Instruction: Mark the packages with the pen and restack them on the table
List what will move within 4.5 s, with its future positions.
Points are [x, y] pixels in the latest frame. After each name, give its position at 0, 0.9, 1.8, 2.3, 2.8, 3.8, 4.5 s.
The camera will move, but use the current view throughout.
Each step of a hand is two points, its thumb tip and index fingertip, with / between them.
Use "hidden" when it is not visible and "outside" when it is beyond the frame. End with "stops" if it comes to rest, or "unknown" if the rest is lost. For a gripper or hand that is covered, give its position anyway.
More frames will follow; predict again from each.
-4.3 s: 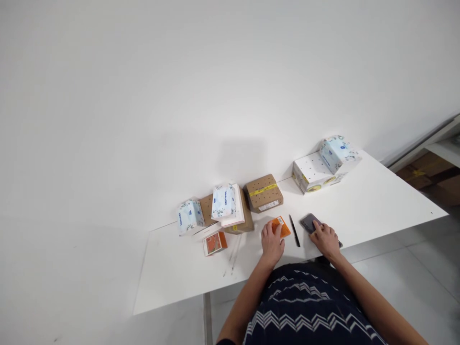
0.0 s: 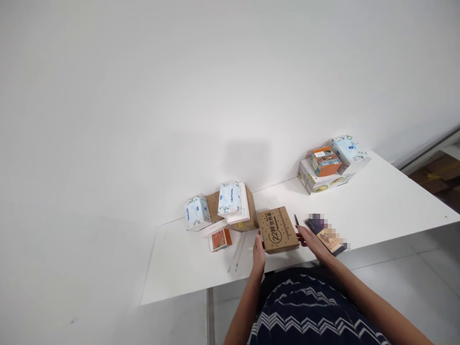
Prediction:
black pen: [298, 227] [298, 227] [298, 227] [298, 227] [298, 227] [299, 230] [303, 210]
left hand: [258, 233]/[263, 230] [257, 235]/[262, 234] [267, 227]/[266, 224] [270, 227]/[267, 222] [270, 235]/[264, 226] [277, 246]/[269, 236] [297, 249]/[289, 221]
right hand: [298, 228]/[292, 227] [297, 230]/[292, 229] [289, 230]/[288, 224] [291, 224]/[290, 220] [294, 232]/[290, 220] [299, 234]/[297, 232] [304, 214]/[300, 208]

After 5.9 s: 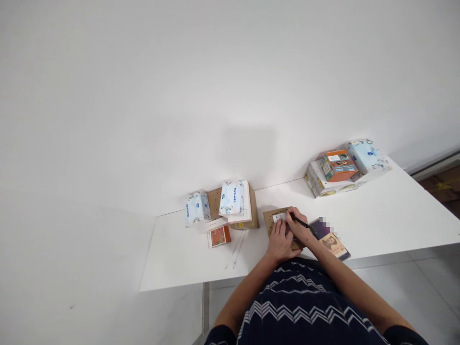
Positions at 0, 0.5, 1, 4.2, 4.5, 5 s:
smartphone: [330, 240] [330, 240] [330, 240] [303, 236] [306, 236] [310, 234]
black pen: [302, 223] [314, 216] [300, 220] hidden hidden hidden
left hand: [301, 249]/[293, 226] [301, 248]/[294, 229] [300, 249]/[293, 228] [293, 243]/[293, 224] stops
right hand: [288, 213]/[288, 215] [303, 207]/[300, 209] [298, 223]/[299, 221] [306, 225]/[288, 220] [311, 225]/[290, 220] [314, 223]/[292, 219]

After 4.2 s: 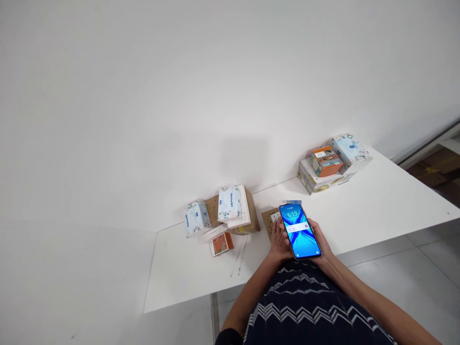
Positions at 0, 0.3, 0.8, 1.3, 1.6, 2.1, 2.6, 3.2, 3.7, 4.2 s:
smartphone: [300, 231] [303, 231] [305, 228] [314, 221] [325, 225] [326, 232] stops
brown cardboard box with yellow tape and shipping label: [277, 227] [277, 227] [278, 226] [282, 225] [283, 227] [274, 224] [273, 211] [294, 187] stops
black pen: hidden hidden hidden hidden hidden [295, 221] [296, 223] [298, 227] [292, 230] [297, 229]
left hand: [294, 241]/[291, 222] [296, 241]/[291, 221] [297, 242]/[292, 220] [300, 244]/[295, 223] [301, 246]/[296, 224] [284, 242]/[275, 223] [283, 227]/[274, 208] [294, 208]/[293, 191] [239, 211]/[225, 202] unknown
right hand: [301, 220]/[284, 218] [305, 220]/[286, 218] [308, 218]/[287, 216] [319, 213]/[302, 210] [317, 223]/[321, 213] [312, 230]/[314, 222] [294, 232]/[296, 225] [307, 233]/[302, 233] [303, 234]/[299, 233] [305, 236]/[303, 235]

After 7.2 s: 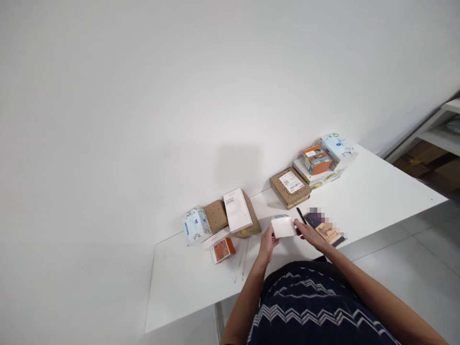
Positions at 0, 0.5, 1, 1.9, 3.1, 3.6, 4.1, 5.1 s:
left hand: [271, 224]/[278, 229] [279, 229]/[276, 225] [279, 231]/[273, 225] [283, 239]/[275, 213] [271, 225]/[265, 223] [272, 233]/[265, 231] [272, 225]/[270, 228] [292, 226]/[290, 208]
right hand: [295, 220]/[294, 233] [293, 221]/[289, 227] [297, 221]/[292, 225] [312, 213]/[310, 207] [322, 231]/[321, 224] stops

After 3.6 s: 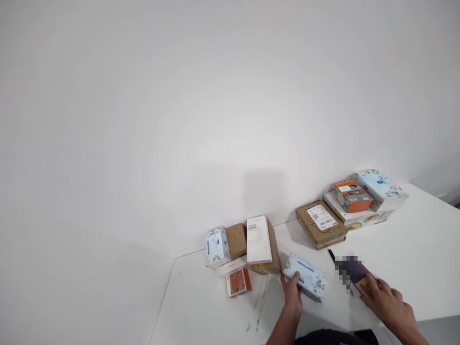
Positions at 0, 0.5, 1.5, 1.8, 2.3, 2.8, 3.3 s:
smartphone: [361, 281] [364, 278] [363, 277] [363, 275] [368, 275] [347, 272] [346, 267]
light blue and white tissue pack: [305, 277] [307, 268] [306, 258] [318, 257] [308, 255] [305, 257] [306, 258]
left hand: [298, 273]/[288, 268] [297, 263]/[294, 266] [323, 270]/[320, 246] [318, 271]/[308, 247] [312, 273]/[298, 243] [307, 270]/[297, 244] [310, 275]/[296, 247]
right hand: [365, 288]/[364, 276] [366, 291]/[368, 274] [363, 288]/[366, 273] [363, 286]/[367, 273] [367, 282]/[374, 271] [354, 263]/[333, 263] [345, 259]/[336, 254]

